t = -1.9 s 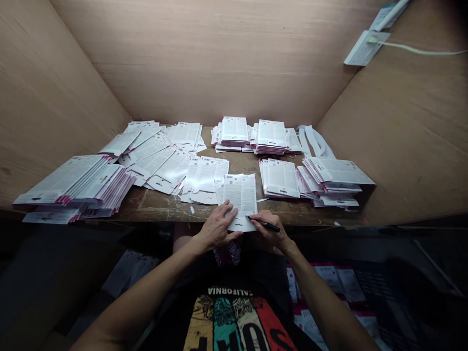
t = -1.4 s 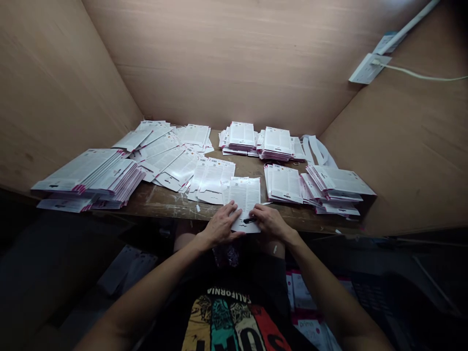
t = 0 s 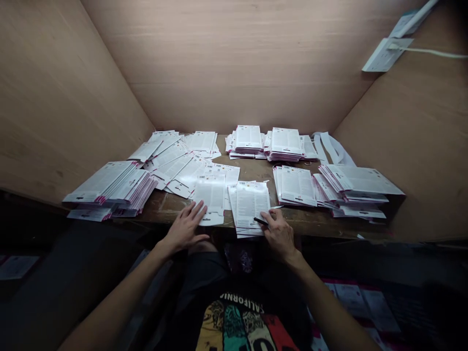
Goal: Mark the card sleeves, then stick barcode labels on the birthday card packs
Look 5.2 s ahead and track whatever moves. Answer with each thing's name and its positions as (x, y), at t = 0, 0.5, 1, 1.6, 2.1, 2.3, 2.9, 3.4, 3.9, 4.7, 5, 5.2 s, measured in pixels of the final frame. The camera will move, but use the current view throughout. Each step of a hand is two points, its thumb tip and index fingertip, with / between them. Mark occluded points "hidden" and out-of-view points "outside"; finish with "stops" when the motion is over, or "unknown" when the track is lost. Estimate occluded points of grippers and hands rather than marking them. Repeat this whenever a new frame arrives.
black pen-shaped tool: (260, 221) (288, 215) (284, 224) (280, 221) (255, 217) (274, 242) (267, 210) (262, 210) (274, 209) (284, 205) (287, 204) (284, 207)
stack of white and pink card sleeves: (251, 208) (251, 208) (251, 208) (251, 208) (251, 208) (251, 208) (253, 205) (249, 206) (259, 202) (261, 184) (270, 200) (268, 204)
left hand: (206, 229)/(207, 208) (248, 229)/(249, 211) (254, 232)/(252, 213) (254, 232)/(252, 211) (253, 235)/(248, 207) (254, 236)/(248, 207) (247, 213)/(248, 206) (247, 202)/(243, 197) (248, 208)/(243, 197) (252, 190)/(250, 173) (266, 197)/(270, 191) (269, 201)/(271, 195)
right hand: (263, 224)/(261, 214) (291, 206)/(281, 214) (273, 220)/(268, 220) (271, 218)/(266, 217) (261, 220)/(259, 219) (265, 250)/(268, 253) (264, 212)/(273, 206) (256, 217)/(263, 209) (269, 212)/(266, 202) (282, 200)/(278, 199) (276, 210)/(272, 204) (275, 215)/(268, 208)

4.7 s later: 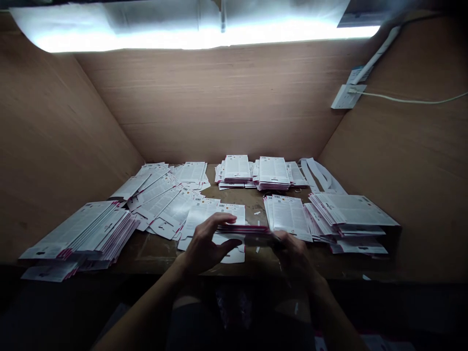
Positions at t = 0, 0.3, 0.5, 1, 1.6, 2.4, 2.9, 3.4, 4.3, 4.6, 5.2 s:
black pen-shaped tool: (277, 249) (281, 248) (277, 252) (269, 258) (245, 251) (242, 249) (289, 243) (281, 243) (267, 250) (287, 251) (281, 265)
stack of white and pink card sleeves: (245, 235) (258, 252) (258, 257) (244, 259) (213, 261) (190, 258) (229, 233) (234, 160) (237, 166) stops
left hand: (237, 239)/(234, 220) (251, 253)/(257, 240) (255, 257)/(259, 244) (233, 260)/(240, 249) (189, 268)/(201, 253) (177, 266)/(177, 245) (212, 208)/(213, 208) (229, 157)/(225, 157) (206, 226)/(200, 218) (232, 240)/(228, 228) (244, 253)/(247, 243)
right hand: (273, 245)/(269, 243) (269, 258)/(265, 247) (268, 264)/(261, 252) (257, 269)/(252, 257) (232, 265)/(234, 253) (230, 254)/(236, 241) (273, 245)/(272, 234) (275, 240)/(273, 239) (260, 256)/(266, 246) (279, 248)/(275, 247) (270, 262)/(266, 261)

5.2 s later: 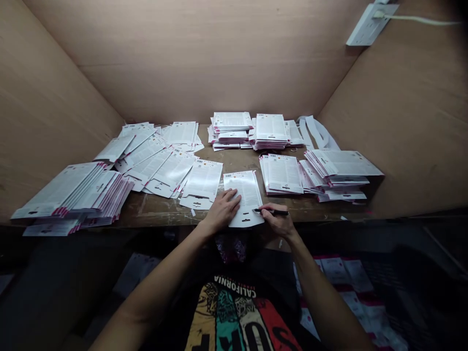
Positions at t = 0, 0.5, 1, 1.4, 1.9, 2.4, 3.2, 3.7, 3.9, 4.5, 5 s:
black pen-shaped tool: (272, 212) (286, 205) (246, 209) (254, 216) (255, 209) (281, 198) (260, 211) (245, 202) (255, 210) (261, 231) (260, 229)
left hand: (239, 205)/(242, 197) (239, 205)/(242, 198) (236, 205)/(242, 200) (242, 231)/(238, 210) (207, 220)/(207, 196) (234, 226)/(235, 204) (244, 227)/(241, 204) (244, 228)/(240, 206) (244, 229)/(239, 204) (244, 233)/(239, 204) (244, 235)/(240, 204)
right hand: (263, 210)/(259, 210) (270, 202)/(264, 208) (252, 216)/(251, 217) (253, 225)/(252, 215) (252, 211)/(253, 202) (270, 196)/(266, 201) (256, 208)/(254, 211) (249, 208)/(250, 210) (250, 213)/(252, 217) (250, 229)/(254, 230) (251, 228)/(254, 227)

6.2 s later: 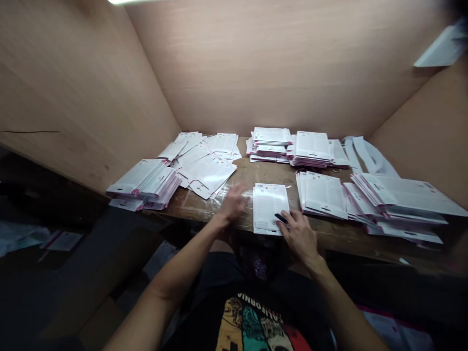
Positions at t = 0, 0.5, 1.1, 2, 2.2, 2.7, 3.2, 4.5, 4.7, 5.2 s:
black pen-shaped tool: (281, 218) (293, 218) (312, 222) (280, 217) (274, 217) (282, 224) (279, 230) (285, 225) (295, 228) (297, 230)
left hand: (243, 195)/(242, 187) (224, 237)/(226, 213) (274, 238)/(270, 212) (272, 235)/(269, 213) (272, 235)/(269, 213) (270, 241)/(269, 214) (268, 242)/(272, 216) (242, 197)/(238, 188) (227, 215)/(219, 194) (198, 234)/(214, 215)
right hand: (278, 219)/(280, 210) (293, 219)/(292, 216) (295, 215)/(294, 218) (283, 220)/(281, 219) (282, 221)/(279, 220) (283, 232)/(276, 227) (278, 242)/(273, 227) (286, 226)/(285, 214) (293, 227)/(292, 218) (293, 231)/(290, 229)

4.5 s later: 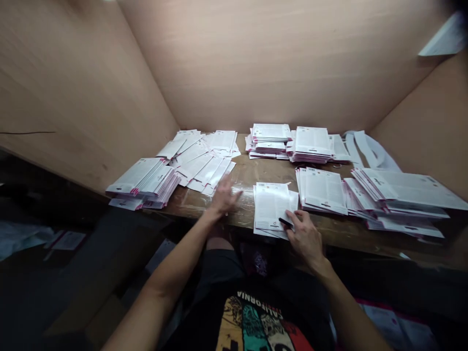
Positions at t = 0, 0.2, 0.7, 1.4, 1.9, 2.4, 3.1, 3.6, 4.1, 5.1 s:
black pen-shaped tool: (285, 223) (295, 226) (297, 228) (327, 221) (306, 225) (288, 214) (280, 224) (291, 213) (294, 205) (289, 208)
left hand: (241, 196)/(238, 186) (227, 214)/(219, 192) (198, 233)/(214, 214) (274, 237)/(268, 211) (274, 234)/(271, 211) (275, 235)/(271, 212) (272, 241)/(272, 214) (266, 213)/(261, 197) (261, 208)/(255, 193) unknown
right hand: (286, 224)/(285, 212) (293, 226)/(292, 216) (293, 230)/(290, 227) (322, 212)/(306, 218) (291, 220)/(287, 221) (287, 218)/(288, 220) (285, 239)/(282, 225) (285, 214)/(294, 215) (280, 210)/(281, 202) (290, 208)/(285, 210)

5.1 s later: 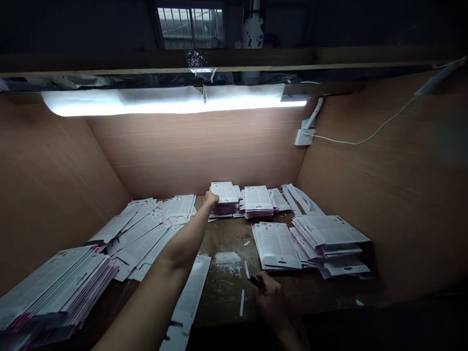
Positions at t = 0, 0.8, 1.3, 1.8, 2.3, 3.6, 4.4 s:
black pen-shaped tool: (255, 282) (256, 290) (268, 293) (283, 298) (271, 299) (248, 312) (267, 300)
white printed card sleeve: (189, 297) (189, 297) (196, 297) (226, 295) (235, 285) (232, 287) (232, 282)
white printed card sleeve: hidden (148, 256) (151, 262) (157, 294) (157, 294) (157, 294) (153, 295)
right hand: (255, 281)/(252, 285) (252, 293)/(252, 292) outside/(191, 321) (270, 288)/(263, 298) (254, 296)/(254, 304) (252, 332)/(249, 308) (261, 299)/(258, 294)

